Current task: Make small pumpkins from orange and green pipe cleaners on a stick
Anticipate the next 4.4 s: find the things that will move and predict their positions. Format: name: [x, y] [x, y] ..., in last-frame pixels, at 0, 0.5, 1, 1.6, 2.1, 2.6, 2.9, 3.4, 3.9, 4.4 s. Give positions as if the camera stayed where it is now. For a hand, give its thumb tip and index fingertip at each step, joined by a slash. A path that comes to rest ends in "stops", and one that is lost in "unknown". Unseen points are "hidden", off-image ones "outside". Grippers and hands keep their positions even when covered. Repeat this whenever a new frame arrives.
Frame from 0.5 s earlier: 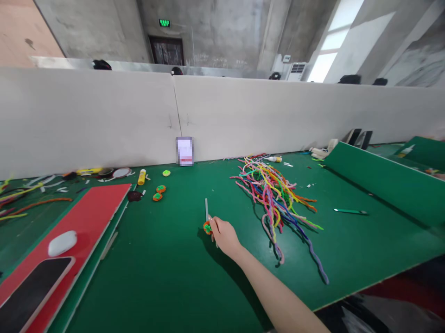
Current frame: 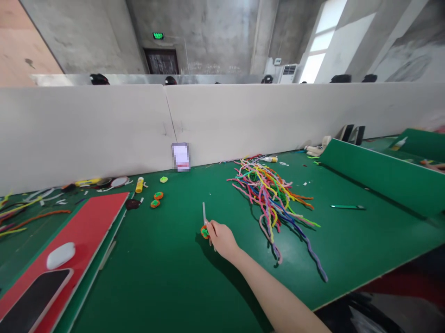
right hand: [208, 223]/[209, 235] [208, 223]/[208, 235] [205, 226]/[209, 239] [206, 226]/[211, 240] [206, 227]/[210, 240] [206, 230]/[211, 242] [204, 231]/[208, 243] [207, 226]/[209, 238] [206, 227]/[205, 240] [205, 230]/[203, 242]

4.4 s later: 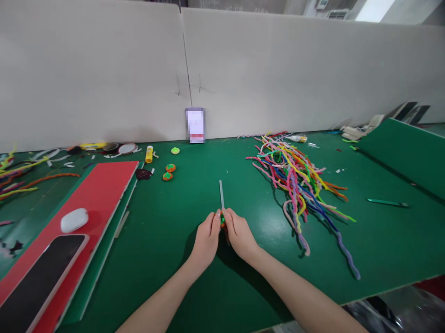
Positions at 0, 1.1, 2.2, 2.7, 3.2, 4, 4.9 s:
small orange and green pipe cleaner pumpkin: [222, 221] [222, 220] [222, 219] [224, 221] [232, 227] stops
left hand: [219, 215]/[222, 226] [219, 218]/[220, 230] [218, 219]/[218, 229] [218, 221]/[217, 233] [227, 227]/[225, 236] [229, 230]/[226, 236] [229, 225]/[231, 235]
right hand: [225, 212]/[222, 224] [224, 213]/[228, 224] [227, 213]/[225, 224] [229, 209]/[226, 224] [242, 200]/[215, 207] [240, 199]/[216, 208] [243, 200]/[217, 210]

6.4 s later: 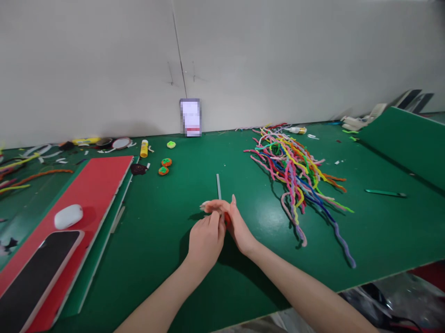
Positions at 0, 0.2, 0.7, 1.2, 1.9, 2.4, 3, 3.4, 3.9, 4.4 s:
small orange and green pipe cleaner pumpkin: [227, 218] [226, 219] [224, 219] [219, 215] [160, 177] stops
left hand: [218, 219]/[220, 223] [217, 219]/[220, 223] [216, 220]/[219, 220] [212, 212]/[213, 217] [151, 185]/[152, 191] [158, 187]/[158, 185] [229, 217]/[231, 200] [225, 216]/[226, 198] [226, 217]/[234, 202] [227, 217]/[233, 202]
right hand: [233, 199]/[208, 207] [236, 203]/[211, 206] [232, 204]/[209, 207] [239, 192]/[214, 196] [245, 186]/[226, 192] [244, 184]/[233, 188] [255, 178]/[254, 178] [270, 183]/[273, 174] [264, 182]/[263, 181] [256, 183]/[254, 174]

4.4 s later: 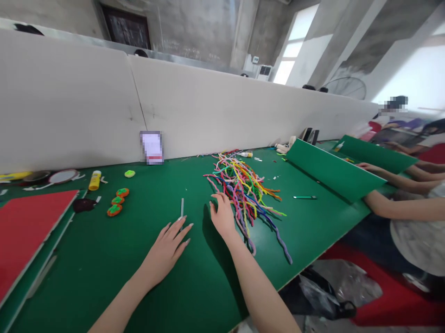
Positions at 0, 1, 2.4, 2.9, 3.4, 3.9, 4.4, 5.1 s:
pile of multicolored pipe cleaners: [238, 185] [235, 185] [217, 190] stops
orange pipe cleaners: [270, 192] [270, 192] [270, 192] [242, 199] [245, 194] [246, 193] [248, 190] [246, 194]
right hand: [214, 204]/[211, 197] [230, 201]/[228, 199] [233, 199]/[233, 194] [239, 202]/[244, 206] [236, 194]/[236, 194] [244, 192]/[241, 189] [245, 193]/[245, 192] [242, 189]/[242, 190]

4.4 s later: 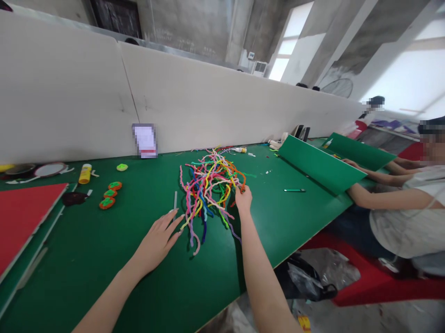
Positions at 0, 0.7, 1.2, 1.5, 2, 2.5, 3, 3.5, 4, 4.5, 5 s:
right hand: [238, 186]/[239, 186] [236, 182]/[235, 183] [232, 183]/[234, 181] [232, 186]/[233, 184] [250, 185]/[246, 184] [238, 191]/[240, 189] [238, 194]/[239, 196] [239, 190]/[237, 190] [229, 188]/[229, 188] [226, 186]/[231, 189] [232, 183]/[233, 182]

